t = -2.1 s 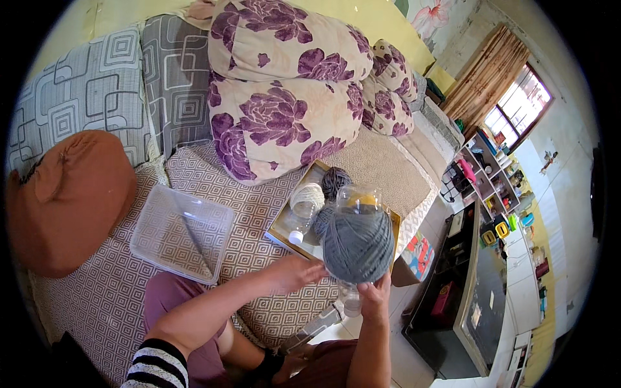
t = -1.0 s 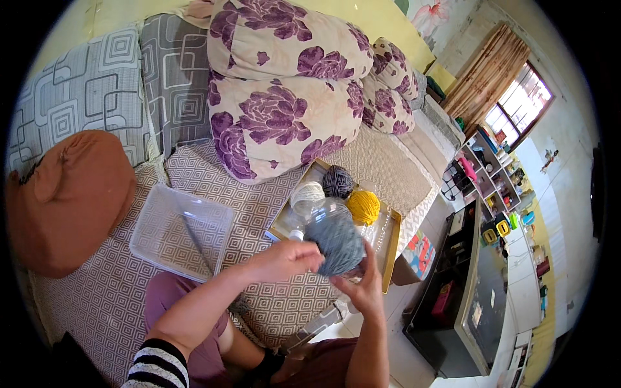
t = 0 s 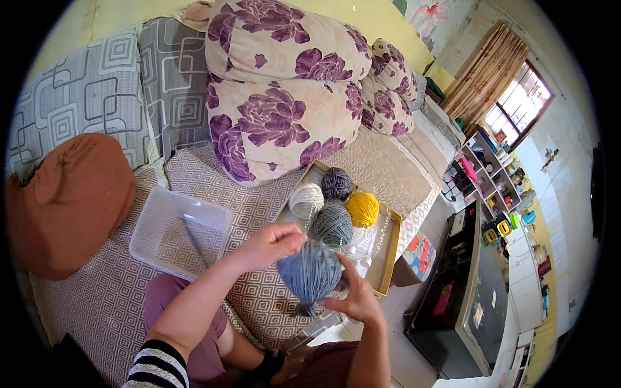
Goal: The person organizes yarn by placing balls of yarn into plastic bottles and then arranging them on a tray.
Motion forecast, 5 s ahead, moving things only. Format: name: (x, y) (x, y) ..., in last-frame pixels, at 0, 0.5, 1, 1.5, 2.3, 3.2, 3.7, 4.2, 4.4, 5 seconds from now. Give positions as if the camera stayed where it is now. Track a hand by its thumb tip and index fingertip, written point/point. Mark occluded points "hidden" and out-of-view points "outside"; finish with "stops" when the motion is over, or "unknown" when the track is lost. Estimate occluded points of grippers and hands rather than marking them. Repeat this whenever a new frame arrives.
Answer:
plastic bottle wound with blue-gray yarn: (310, 271) (347, 244) (302, 296) (349, 245) (357, 252) (343, 276) (328, 256) (308, 297) (330, 276) (324, 260)
left hand: (304, 241)/(299, 251) (325, 282)/(321, 284) (304, 239)/(297, 250) (322, 281)/(318, 279) (321, 267)/(319, 273) (311, 246)/(312, 255) (320, 283)/(312, 286) (305, 241)/(302, 249) (297, 236)/(312, 232) (303, 239)/(310, 227)
right hand: (324, 302)/(340, 256) (344, 283)/(373, 242) (326, 324)/(328, 273) (343, 282)/(372, 245) (355, 292)/(369, 250) (356, 311)/(356, 259) (330, 291)/(358, 250) (336, 324)/(331, 272) (352, 307)/(345, 265) (326, 300)/(341, 254)

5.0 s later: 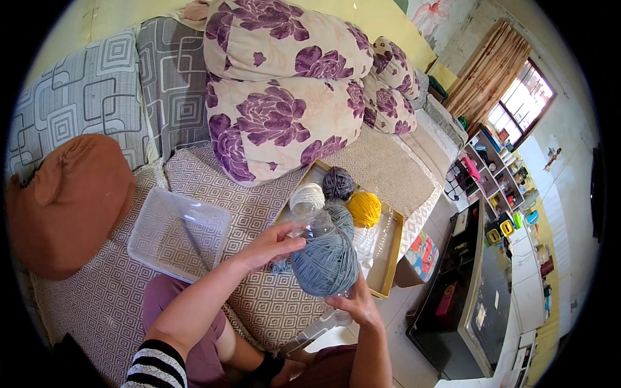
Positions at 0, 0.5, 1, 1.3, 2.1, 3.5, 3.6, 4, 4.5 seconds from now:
plastic bottle wound with blue-gray yarn: (324, 262) (314, 257) (356, 237) (328, 255) (329, 254) (329, 259) (340, 254) (345, 245) (331, 250)
small clump of blue-gray yarn: (280, 266) (280, 266) (280, 266) (285, 276) (296, 298) (263, 280) (263, 280) hidden hidden
left hand: (303, 240)/(311, 228) (297, 226)/(301, 221) (321, 280)/(317, 284) (303, 241)/(302, 252) (316, 260)/(308, 269) (274, 221)/(265, 236) (289, 230)/(282, 240) (318, 286)/(316, 283) (314, 284)/(304, 286)
right hand: (326, 302)/(342, 256) (319, 299)/(344, 250) (352, 282)/(367, 249) (331, 296)/(356, 251) (330, 295)/(359, 249) (337, 304)/(354, 255) (346, 301)/(361, 252) (350, 293)/(365, 249) (331, 296)/(362, 252)

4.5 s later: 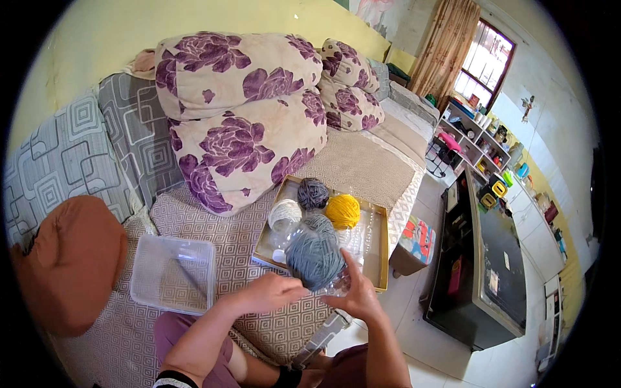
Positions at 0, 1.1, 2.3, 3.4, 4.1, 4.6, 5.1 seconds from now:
plastic bottle wound with blue-gray yarn: (314, 258) (294, 298) (325, 249) (304, 285) (315, 256) (309, 295) (321, 261)
small clump of blue-gray yarn: hidden hidden hidden (275, 321) hidden hidden (274, 307)
left hand: (303, 293)/(296, 297) (260, 251)/(260, 261) (299, 285)/(295, 291) (282, 269)/(282, 274) (301, 288)/(296, 295) (281, 254)/(282, 263) (293, 279)/(291, 287)
right hand: (325, 301)/(346, 253) (325, 331)/(319, 276) (329, 297)/(357, 249) (327, 318)/(332, 269) (324, 300)/(347, 252) (342, 330)/(330, 272) (333, 301)/(351, 255)

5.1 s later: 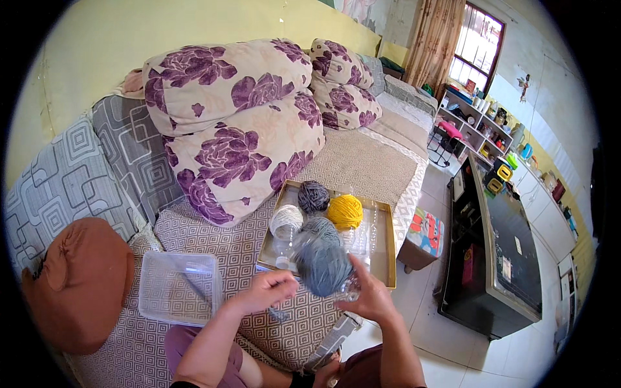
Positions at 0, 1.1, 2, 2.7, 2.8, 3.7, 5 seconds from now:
plastic bottle wound with blue-gray yarn: (323, 265) (338, 284) (308, 315) (303, 313) (307, 310) (321, 250) (368, 240)
left hand: (296, 286)/(294, 294) (287, 287)/(290, 265) (276, 265)/(276, 269) (279, 274)/(277, 279) (279, 269)/(280, 276) (293, 276)/(296, 287) (308, 318)/(302, 313)
right hand: (338, 305)/(353, 256) (374, 322)/(356, 268) (349, 340)/(328, 285) (342, 338)/(326, 287) (347, 336)/(331, 284) (326, 294)/(356, 247) (337, 244)/(365, 219)

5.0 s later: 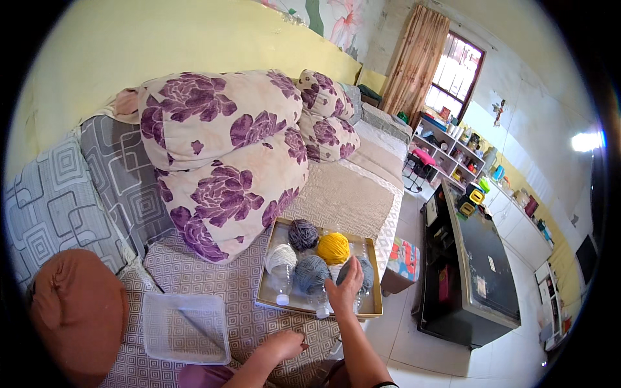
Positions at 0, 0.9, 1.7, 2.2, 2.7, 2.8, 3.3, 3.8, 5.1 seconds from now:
dark purple-gray yarn ball: (303, 234) (311, 222) (300, 332) (293, 365) (292, 370) (292, 370) (217, 347) (181, 332) (181, 332)
left hand: (306, 347)/(299, 343) (291, 327)/(281, 320) (293, 363)/(282, 313) (293, 379)/(282, 343) (293, 383)/(282, 347) (293, 385)/(282, 348) (193, 359)/(211, 336) (186, 347)/(209, 335) (289, 384)/(291, 385)
right hand: (329, 280)/(355, 258) (313, 227)/(320, 222) (320, 343)/(293, 323) (305, 372)/(300, 340) (306, 346)/(301, 348) (311, 342)/(305, 345) (300, 341)/(296, 348) (304, 352)/(299, 361) (307, 384)/(306, 380)

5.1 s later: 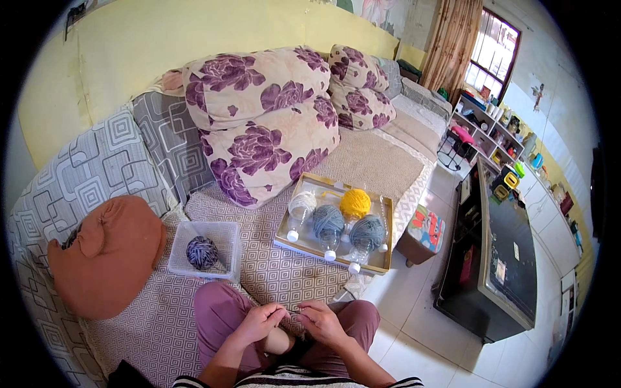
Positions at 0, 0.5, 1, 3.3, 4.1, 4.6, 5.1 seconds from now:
plastic bottle wound with blue-gray yarn: (368, 234) (368, 234) (366, 231) (376, 224) stops
empty clear plastic bottle: (382, 217) (382, 217) (382, 217) (318, 289) (288, 324) (285, 323) (277, 321)
left hand: (285, 313)/(287, 316) (294, 317)/(297, 317) (278, 302)/(282, 306) (292, 312)/(295, 313) (285, 301)/(282, 299) (284, 299)/(280, 297) (281, 294)/(278, 294)
right hand: (300, 316)/(301, 312) (316, 308)/(315, 309) (351, 252)/(381, 240) (317, 325)/(316, 297) (302, 338)/(300, 309) (304, 337)/(288, 316) (305, 339)/(288, 317)

